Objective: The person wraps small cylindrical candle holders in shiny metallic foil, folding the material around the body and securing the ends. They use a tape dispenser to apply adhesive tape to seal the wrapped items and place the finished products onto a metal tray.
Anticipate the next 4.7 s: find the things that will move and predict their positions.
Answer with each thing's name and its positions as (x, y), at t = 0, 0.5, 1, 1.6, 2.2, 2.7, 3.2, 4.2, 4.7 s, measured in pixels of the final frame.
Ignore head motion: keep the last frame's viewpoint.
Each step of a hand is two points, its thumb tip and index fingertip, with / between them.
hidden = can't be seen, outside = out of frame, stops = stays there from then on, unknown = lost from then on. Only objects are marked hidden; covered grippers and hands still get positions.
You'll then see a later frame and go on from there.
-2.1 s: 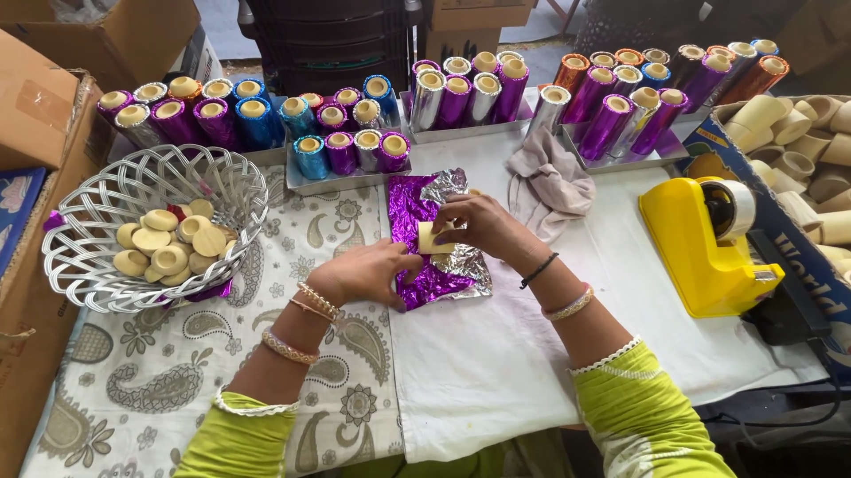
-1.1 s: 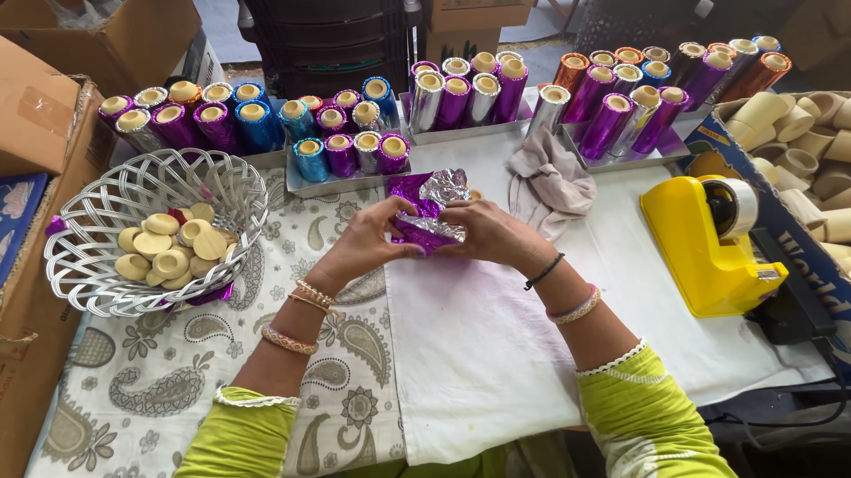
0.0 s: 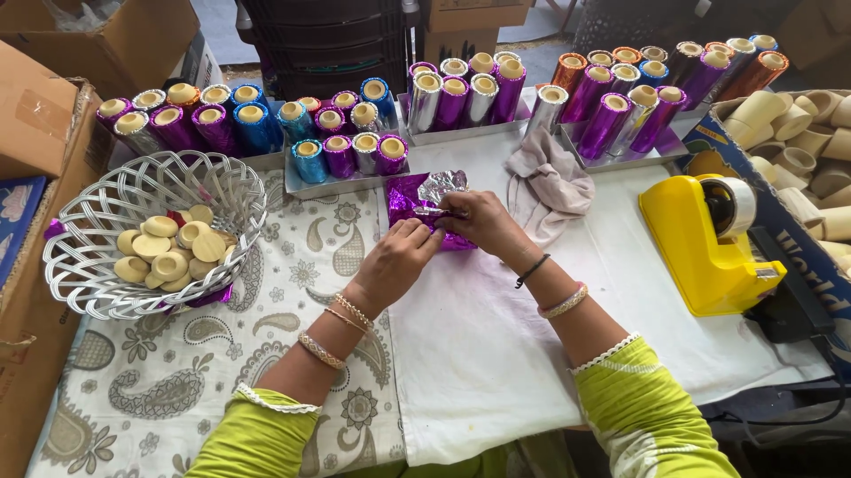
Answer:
left hand: (425, 246)/(436, 232) (433, 239)/(436, 228) (437, 248)/(438, 232) (440, 245)/(437, 225) (430, 245)/(421, 209) (408, 237)/(396, 208) (392, 218)/(395, 212) (434, 255)/(431, 217) (436, 252)/(433, 215)
right hand: (441, 224)/(444, 212) (438, 213)/(438, 203) (453, 210)/(457, 196) (489, 216)/(485, 198) (444, 244)/(428, 214) (445, 249)/(429, 219) (443, 249)/(428, 220) (476, 233)/(472, 184) (770, 246)/(770, 242)

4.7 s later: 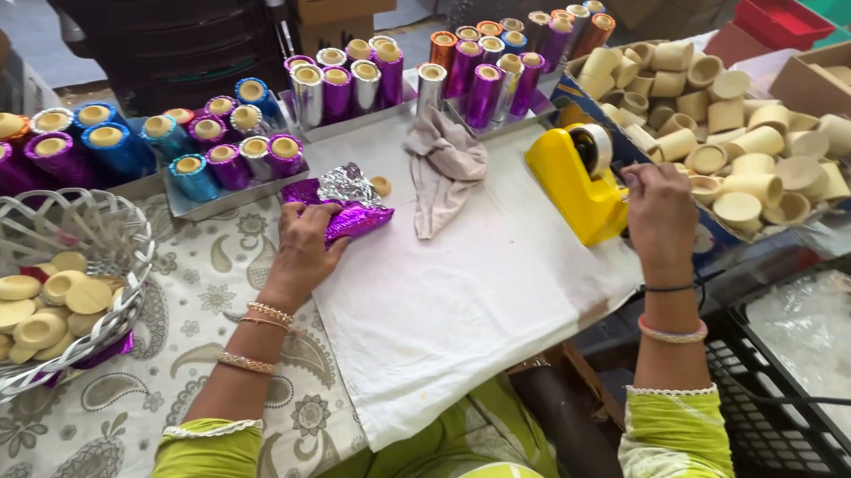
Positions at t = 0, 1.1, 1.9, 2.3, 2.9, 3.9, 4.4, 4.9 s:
strip of clear tape: hidden (618, 171) (629, 202) (630, 203) (583, 211) hidden hidden hidden
right hand: (622, 175)/(622, 173) (625, 180)/(634, 178) (637, 197)/(648, 197) (631, 201)/(644, 200) (573, 202)/(586, 198) (338, 208)/(331, 193) (343, 211)/(344, 210) (354, 195)/(344, 186)

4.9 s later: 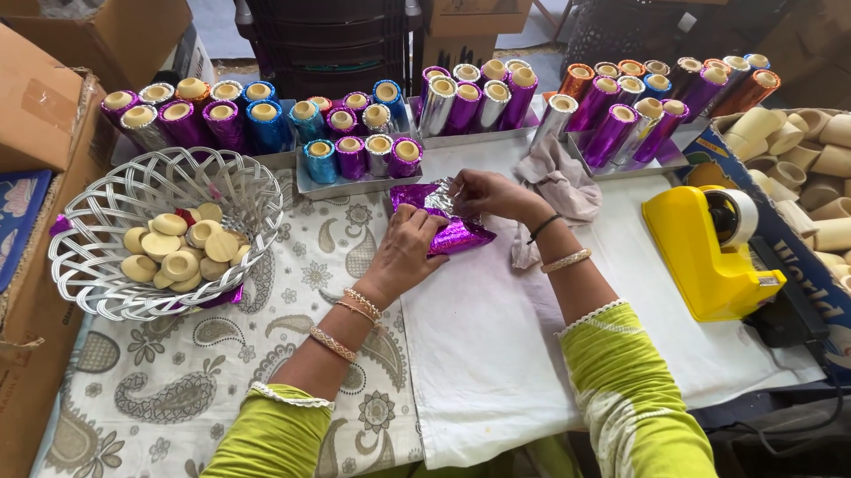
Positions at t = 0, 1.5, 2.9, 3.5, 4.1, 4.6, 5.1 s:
left hand: (446, 260)/(444, 221) (449, 257)/(444, 221) (452, 244)/(426, 191) (437, 244)/(431, 213) (437, 242)/(431, 218) (432, 238)/(430, 212) (430, 237)/(427, 213)
right hand: (458, 208)/(451, 197) (433, 202)/(431, 173) (449, 224)/(438, 217) (445, 227)/(434, 221) (448, 230)/(439, 201) (450, 226)/(444, 209) (454, 209)/(449, 200)

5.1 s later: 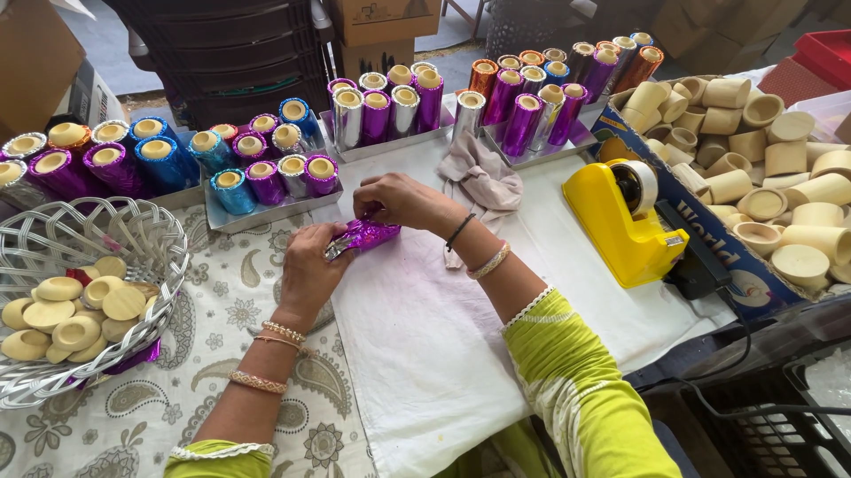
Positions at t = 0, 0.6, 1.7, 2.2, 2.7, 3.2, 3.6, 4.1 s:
purple metallic foil sheet: (362, 236) (363, 235) (365, 231) (354, 237) (349, 239) (342, 238) stops
left hand: (352, 253)/(344, 229) (351, 251)/(344, 229) (349, 252)/(348, 236) (350, 253)/(346, 232) (351, 249)/(344, 227) (323, 229)/(322, 220) (313, 236)/(317, 213) (303, 237)/(307, 230)
right hand: (370, 220)/(363, 212) (387, 223)/(382, 214) (400, 208)/(392, 208) (359, 243)/(351, 223) (352, 237)/(349, 221) (358, 235)/(348, 222) stops

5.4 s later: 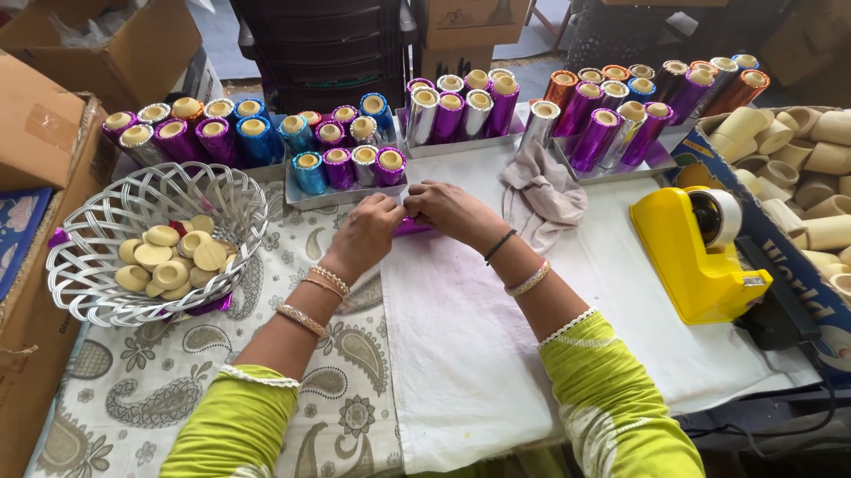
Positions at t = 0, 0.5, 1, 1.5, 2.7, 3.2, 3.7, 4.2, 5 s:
purple metallic foil sheet: (410, 224) (411, 222) (412, 221) (417, 223) (417, 217) (425, 211) stops
right hand: (418, 221)/(415, 214) (421, 218)/(421, 214) (421, 218)/(419, 215) (416, 220)/(421, 216) (430, 219)/(426, 213) (642, 211)/(660, 207) (753, 253)/(762, 258) (754, 252)/(763, 253) (765, 252)/(760, 248)

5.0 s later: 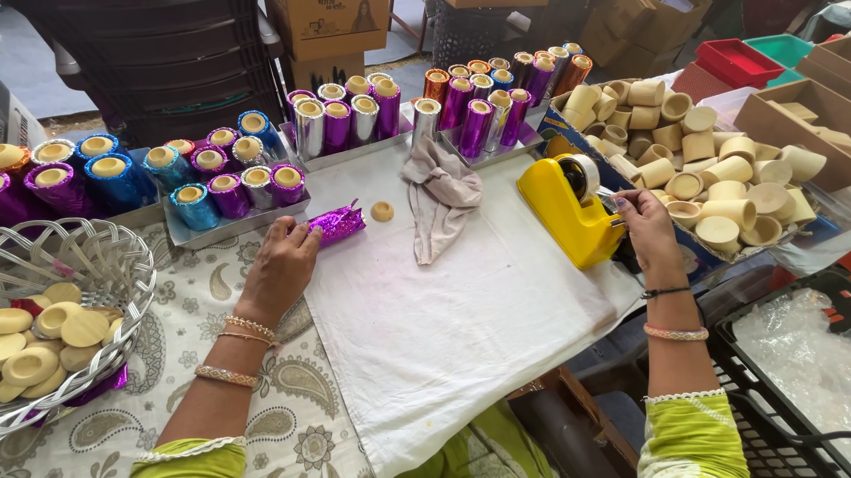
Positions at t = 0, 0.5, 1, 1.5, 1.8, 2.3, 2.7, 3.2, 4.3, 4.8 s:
strip of clear tape: (608, 194) (612, 195) (619, 221) (621, 223) (623, 223) (622, 228) hidden hidden hidden hidden
right hand: (617, 199)/(614, 196) (631, 202)/(628, 200) (629, 210)/(638, 205) (630, 215)/(638, 213) (623, 222)/(635, 218) (622, 226)/(630, 227) (620, 246)/(634, 246) (407, 223)/(414, 210) (332, 218)/(337, 209) (347, 200)/(345, 193)

